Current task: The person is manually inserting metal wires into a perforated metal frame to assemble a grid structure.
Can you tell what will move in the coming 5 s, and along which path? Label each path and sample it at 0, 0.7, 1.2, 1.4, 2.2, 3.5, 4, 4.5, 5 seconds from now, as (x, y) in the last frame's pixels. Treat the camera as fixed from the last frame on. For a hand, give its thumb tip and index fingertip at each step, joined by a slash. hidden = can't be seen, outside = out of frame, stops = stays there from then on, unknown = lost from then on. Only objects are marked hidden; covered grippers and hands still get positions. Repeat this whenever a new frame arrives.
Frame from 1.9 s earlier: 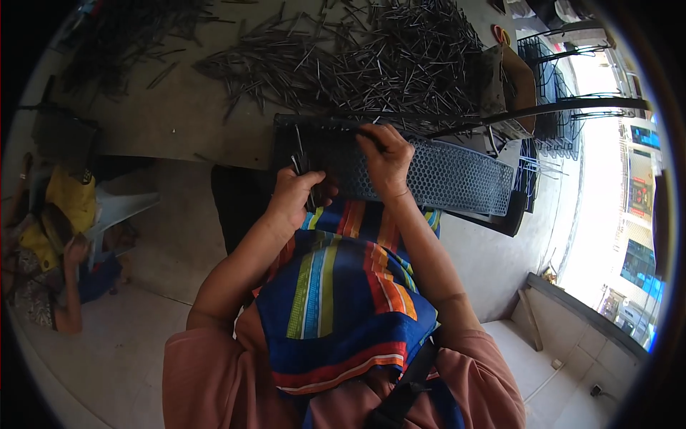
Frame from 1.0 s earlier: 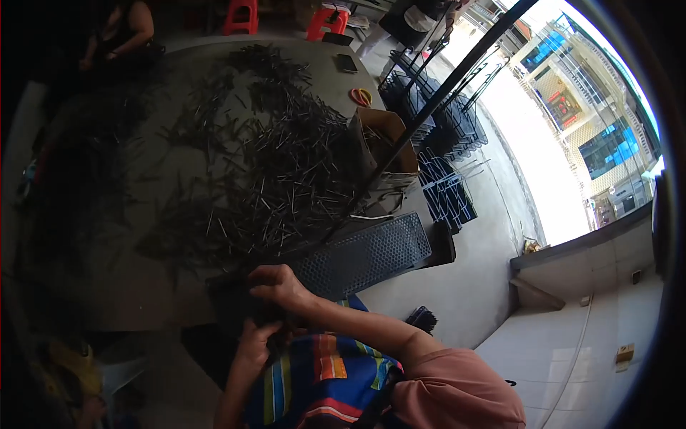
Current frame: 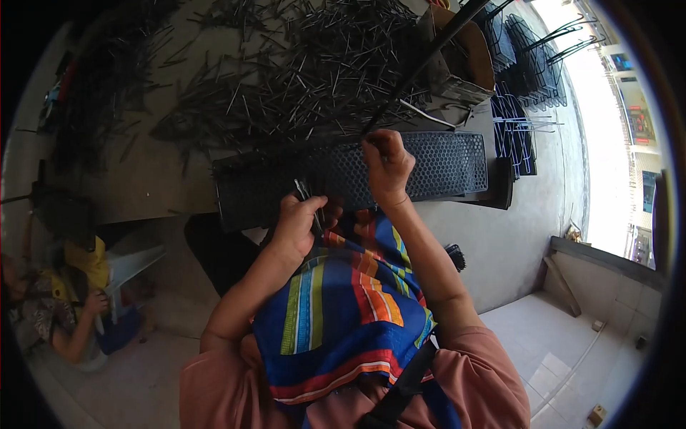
bundle of thin dark metal wires: (308, 202) (321, 192) (317, 191) (322, 187) (330, 188) (324, 187) (326, 186) (342, 184) (339, 188)
left hand: (324, 197)/(328, 194) (340, 185)/(344, 183) (339, 187)/(342, 182) (339, 185)/(342, 181) (351, 189)/(353, 180) (344, 189)/(345, 184) (347, 182)/(349, 177) (364, 189)/(367, 186) (354, 188)/(359, 184)
right hand: (368, 143)/(373, 136) (354, 141)/(353, 133) (358, 162)/(359, 159) (372, 137)/(376, 133) (353, 172)/(356, 172) (371, 138)/(376, 132) (369, 146)/(373, 140) (365, 171)/(368, 171) (386, 141)/(389, 132)

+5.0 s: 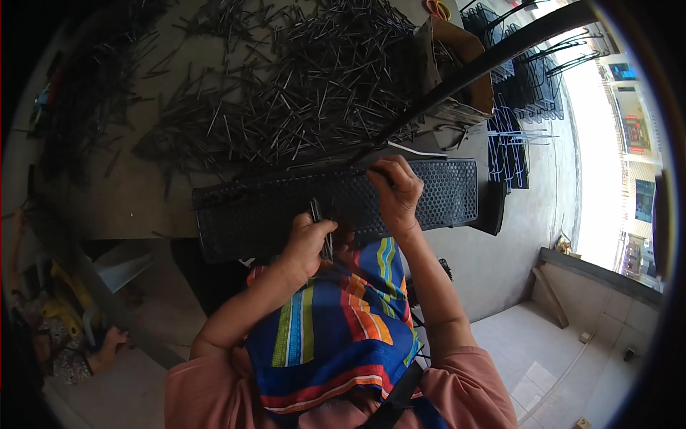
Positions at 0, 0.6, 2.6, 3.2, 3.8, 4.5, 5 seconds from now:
bundle of thin dark metal wires: (320, 221) (313, 224) (286, 226) (285, 215) (299, 225) (293, 231) (294, 224)
left hand: (336, 222)/(342, 218) (332, 221)/(333, 218) (302, 224)/(306, 215) (297, 214)/(299, 204) (314, 230)/(316, 224) (303, 236)/(309, 226) (302, 228)/(306, 221)
right hand: (371, 174)/(376, 166) (357, 190)/(361, 184) (328, 182)/(332, 179) (314, 191)/(311, 173) (318, 219)/(317, 220) (347, 206)/(344, 207) (352, 182)/(354, 179)

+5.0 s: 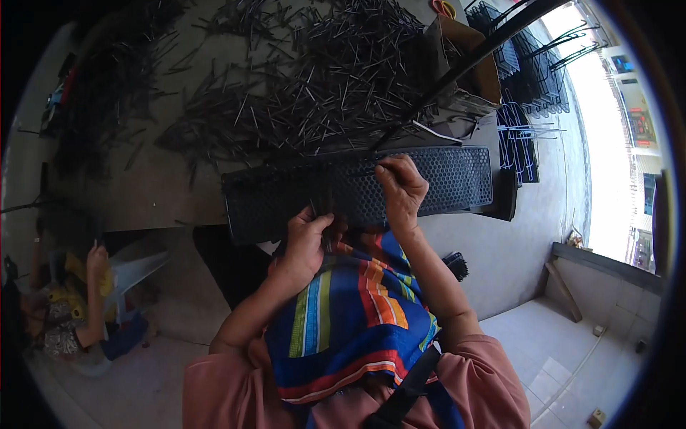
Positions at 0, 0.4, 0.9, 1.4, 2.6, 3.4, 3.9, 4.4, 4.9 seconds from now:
bundle of thin dark metal wires: (322, 212) (322, 216) (322, 210) (328, 209) (346, 208) (344, 205) (345, 204) (366, 213) (368, 206)
left hand: (330, 216)/(333, 209) (332, 217)/(332, 212) (334, 211)/(334, 207) (337, 210)/(341, 204) (352, 211)/(357, 206) (347, 208)/(354, 203) (351, 206)/(356, 201) (371, 212)/(379, 214) (370, 208)/(378, 214)
right hand: (377, 170)/(379, 167) (360, 172)/(362, 166) (351, 172)/(351, 166) (373, 176)/(369, 175) (360, 194)/(362, 192) (382, 166)/(385, 159) (376, 173)/(378, 166) (372, 200)/(372, 200) (375, 197)/(375, 196)

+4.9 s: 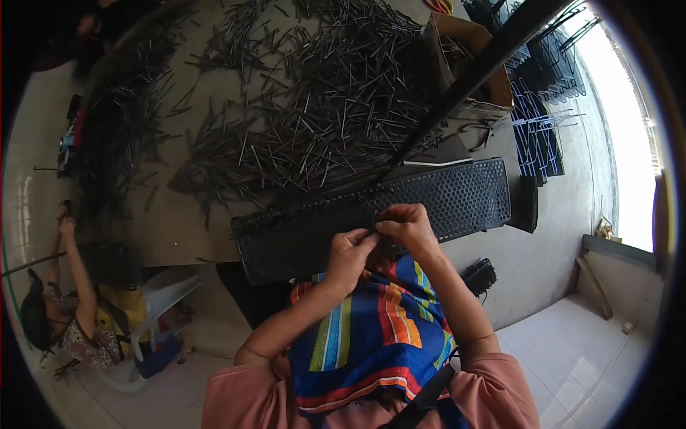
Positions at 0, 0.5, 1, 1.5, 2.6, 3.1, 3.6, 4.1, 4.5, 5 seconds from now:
bundle of thin dark metal wires: (373, 232) (352, 219) (353, 220) (352, 220) hidden hidden hidden hidden hidden hidden
left hand: (375, 234)/(384, 239) (354, 221)/(366, 224) (356, 222)/(366, 226) (355, 222)/(366, 225) (384, 215)/(384, 196) (331, 189)/(337, 176) (270, 182)/(277, 128) (285, 154)/(288, 114) (287, 147)/(292, 115) (277, 147)/(280, 128)
right hand: (379, 222)/(379, 221) (398, 193)/(401, 187) (395, 193)/(397, 185) (391, 194)/(393, 187) (412, 181)/(417, 178) (411, 200)/(412, 191) (409, 206)/(409, 197) (404, 206)/(405, 198) stops

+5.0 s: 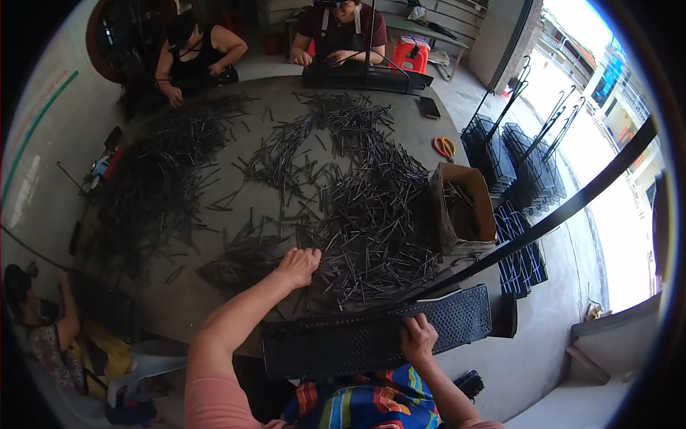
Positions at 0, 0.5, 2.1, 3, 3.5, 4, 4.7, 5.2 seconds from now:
bundle of thin dark metal wires: (315, 258) (295, 238) (367, 219) (346, 254) (316, 297) (248, 308) (241, 277) (331, 380)
left hand: (307, 270)/(313, 256) (300, 249)/(294, 237) (393, 234)/(371, 201) (348, 248)/(353, 242) (334, 290)/(339, 288) (260, 306)/(252, 297) (237, 285)/(237, 272) (342, 396)/(346, 382)
right hand: (404, 328)/(407, 324) (405, 327)/(406, 321) (372, 205)/(358, 192) (344, 220)/(341, 229) (375, 200)/(372, 201) (359, 216)/(361, 218) (401, 345)/(399, 340) (337, 355)/(335, 346)

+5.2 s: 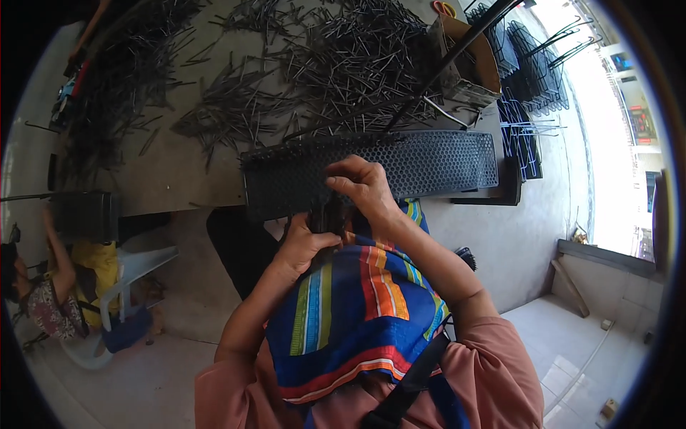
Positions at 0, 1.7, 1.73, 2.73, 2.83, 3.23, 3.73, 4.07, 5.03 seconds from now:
bundle of thin dark metal wires: (327, 217) (309, 201) (305, 201) (310, 201) (309, 200) (307, 201) (309, 203) (318, 200) (311, 199)
left hand: (340, 238)/(344, 220) (326, 208)/(324, 201) (323, 207)/(321, 201) (326, 205)/(326, 201) (326, 205)/(326, 201) (325, 206)/(324, 200) (326, 207)/(326, 199) (332, 207)/(332, 202) (329, 203)/(328, 199)
right hand: (332, 182)/(329, 173) (329, 188)/(331, 189) (334, 181)/(336, 182) (339, 154)/(339, 146) (337, 155)/(338, 147) (338, 156)/(336, 146) (338, 183)/(338, 184) (337, 185)/(336, 185) (350, 155)/(351, 147)

